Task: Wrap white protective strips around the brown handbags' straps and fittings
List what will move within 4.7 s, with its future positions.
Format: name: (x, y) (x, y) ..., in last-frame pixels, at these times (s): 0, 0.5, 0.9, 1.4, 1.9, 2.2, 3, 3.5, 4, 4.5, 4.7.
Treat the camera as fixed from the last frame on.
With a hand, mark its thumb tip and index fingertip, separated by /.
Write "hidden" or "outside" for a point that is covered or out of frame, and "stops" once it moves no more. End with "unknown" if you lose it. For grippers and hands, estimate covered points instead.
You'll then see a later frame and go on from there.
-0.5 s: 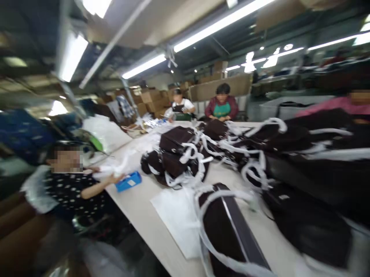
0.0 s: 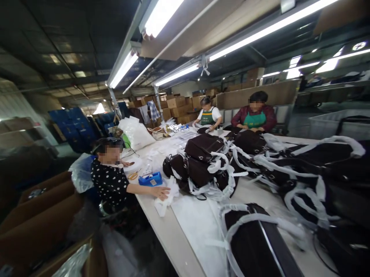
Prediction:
brown handbag with white-wrapped handles: hidden (275, 271) (279, 273) (277, 272) (274, 271) (273, 270) (271, 264) (269, 262) (270, 264) stops

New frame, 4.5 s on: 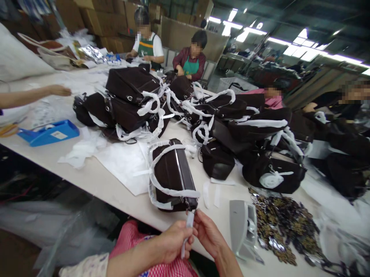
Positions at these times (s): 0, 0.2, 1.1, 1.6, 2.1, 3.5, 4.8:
brown handbag with white-wrapped handles: (173, 175) (173, 175) (166, 183) (167, 182) (169, 181) (172, 178) (172, 175)
white protective strip: (187, 232) (188, 233) (156, 241) (159, 244) (164, 228) (169, 218) (172, 209)
left hand: (196, 232)/(196, 231) (195, 234)/(196, 232) (165, 250)/(162, 246) (166, 226)/(165, 234) (166, 222)/(164, 223) (170, 217)/(172, 228) (177, 207)/(172, 215)
right hand: (197, 209)/(192, 213) (195, 210)/(192, 214) (174, 227)/(164, 216) (172, 225)/(166, 219) (173, 229)/(162, 220) (175, 218)/(169, 215) unknown

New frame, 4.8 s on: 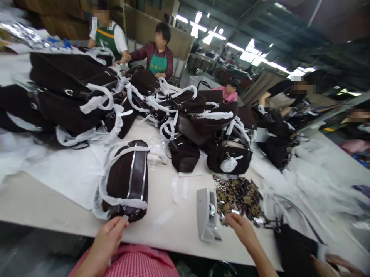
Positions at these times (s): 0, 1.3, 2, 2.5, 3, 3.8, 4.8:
brown handbag with white-wrapped handles: (126, 180) (125, 182) (121, 184) stops
white protective strip: (124, 219) (126, 219) (128, 222) (128, 222) (128, 221) (127, 228) (115, 250)
left hand: (128, 215)/(126, 226) (130, 219)/(129, 228) (128, 221)/(129, 231) (128, 220)/(128, 232) (127, 220)/(128, 232) (124, 221)/(122, 231) (115, 232)/(115, 239)

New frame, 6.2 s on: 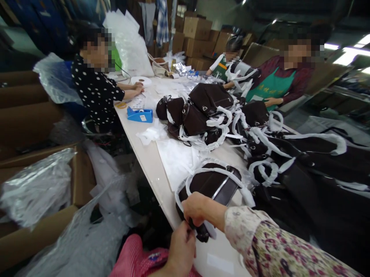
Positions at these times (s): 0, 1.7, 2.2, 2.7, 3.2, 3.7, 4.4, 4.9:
brown handbag with white-wrapped handles: (208, 194) hidden hidden (234, 205) (230, 206) (224, 201) (219, 198) (220, 199)

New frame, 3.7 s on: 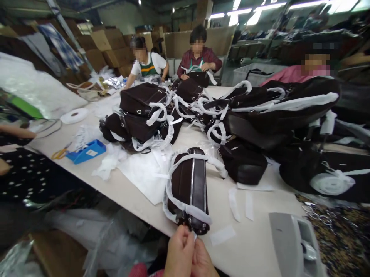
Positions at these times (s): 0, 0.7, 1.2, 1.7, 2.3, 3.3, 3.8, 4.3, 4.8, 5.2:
white protective strip: (194, 238) hidden hidden hidden hidden hidden (195, 233) (187, 228) (186, 228) (174, 243)
left hand: (197, 229)/(192, 241) (185, 246)/(190, 248) (191, 251)/(195, 249) (185, 245)/(190, 241) (182, 232)/(187, 242) (191, 227)/(190, 236) (189, 227)/(190, 235) (189, 228)/(189, 235) (188, 223)/(186, 232) (179, 219)/(178, 241)

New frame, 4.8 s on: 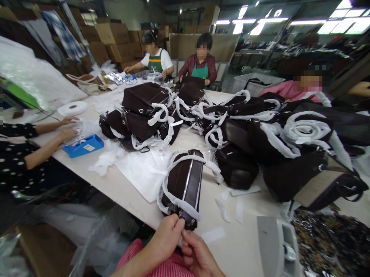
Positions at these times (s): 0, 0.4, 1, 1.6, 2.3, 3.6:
white protective strip: (182, 226) (169, 240) (172, 239) (169, 241) (181, 233) (184, 236)
left hand: (183, 221)/(181, 230) (175, 217)/(173, 237) (170, 222)/(172, 234) (170, 224)/(168, 234) (188, 219)/(183, 227) (191, 219)/(184, 227)
right hand: (183, 231)/(186, 240) (171, 230)/(175, 242) (167, 230)/(175, 244) (172, 235)/(169, 236) (188, 225)/(186, 233) (190, 221)/(184, 221)

